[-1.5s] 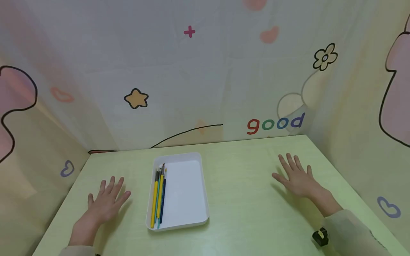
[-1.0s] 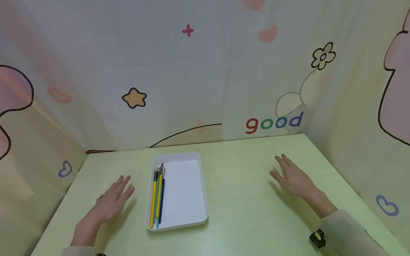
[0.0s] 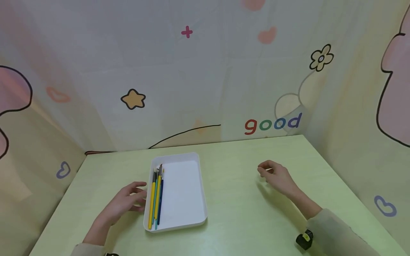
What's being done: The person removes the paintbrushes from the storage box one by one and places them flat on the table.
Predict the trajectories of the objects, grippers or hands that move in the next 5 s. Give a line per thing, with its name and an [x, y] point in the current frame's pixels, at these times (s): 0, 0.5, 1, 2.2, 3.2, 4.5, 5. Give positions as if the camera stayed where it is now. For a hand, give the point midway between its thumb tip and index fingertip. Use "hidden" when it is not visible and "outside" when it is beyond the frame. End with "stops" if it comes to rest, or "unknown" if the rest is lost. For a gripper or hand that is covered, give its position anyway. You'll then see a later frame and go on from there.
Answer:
left hand: [154, 184] [156, 185] [156, 185] [164, 185] [163, 186] stops
right hand: [256, 165] [249, 167] [238, 169] [212, 168] [194, 171] [175, 181] [173, 182]

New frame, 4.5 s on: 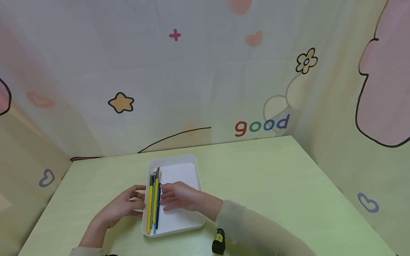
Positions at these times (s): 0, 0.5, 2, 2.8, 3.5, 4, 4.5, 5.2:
thick yellow paintbrush: [150, 203] [150, 203] [153, 200] [161, 198] [168, 194] [173, 191] [183, 189] [199, 185]
right hand: [166, 185] [163, 186] [158, 190] [165, 186] [172, 182] [177, 180] [187, 178] [202, 174]

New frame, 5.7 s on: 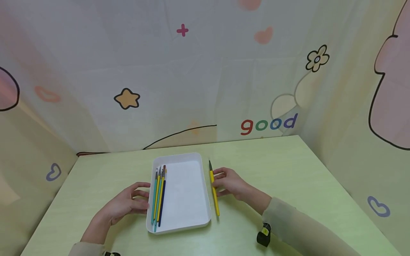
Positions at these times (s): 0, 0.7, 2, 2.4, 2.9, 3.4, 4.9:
right hand: [213, 176] [215, 179] [211, 168] [199, 171] [184, 183] [175, 187] [162, 192]

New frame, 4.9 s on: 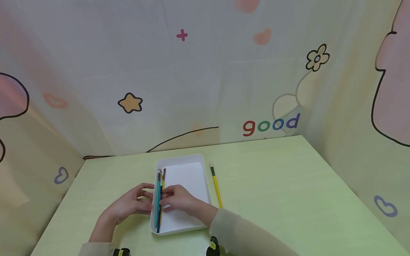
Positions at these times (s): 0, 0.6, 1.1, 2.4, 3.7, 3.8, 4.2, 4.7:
thin dark blue paintbrush: [160, 202] [159, 200] [164, 199] [216, 176] [229, 187] stops
right hand: [165, 194] [163, 197] [167, 191] [216, 166] [227, 181] [228, 182] [226, 178] [220, 172]

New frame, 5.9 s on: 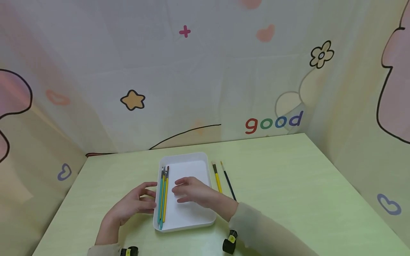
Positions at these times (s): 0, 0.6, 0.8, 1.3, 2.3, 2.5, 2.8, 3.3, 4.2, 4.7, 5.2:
yellow paintbrush with reddish-brown tip: [166, 195] [166, 194] [165, 195] [162, 198] [174, 193] [177, 192] [182, 190] [190, 185] [214, 178] [227, 178] [235, 179]
right hand: [178, 183] [172, 186] [172, 187] [167, 193] [178, 190] [180, 188] [185, 187] [193, 182] [216, 175] [228, 176] [235, 177]

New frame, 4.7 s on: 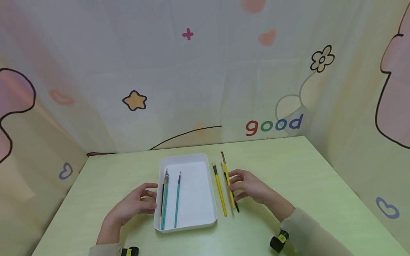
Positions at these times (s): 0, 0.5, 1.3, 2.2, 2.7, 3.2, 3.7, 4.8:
yellow paintbrush with reddish-brown tip: [228, 180] [236, 181] [238, 183] stops
thin teal paintbrush: [177, 199] [177, 199] [177, 199] [177, 199] [177, 199] [177, 199] [177, 199] [165, 200]
right hand: [228, 178] [235, 178] [239, 184] [235, 174] [217, 168] [197, 176] [187, 183] [172, 188]

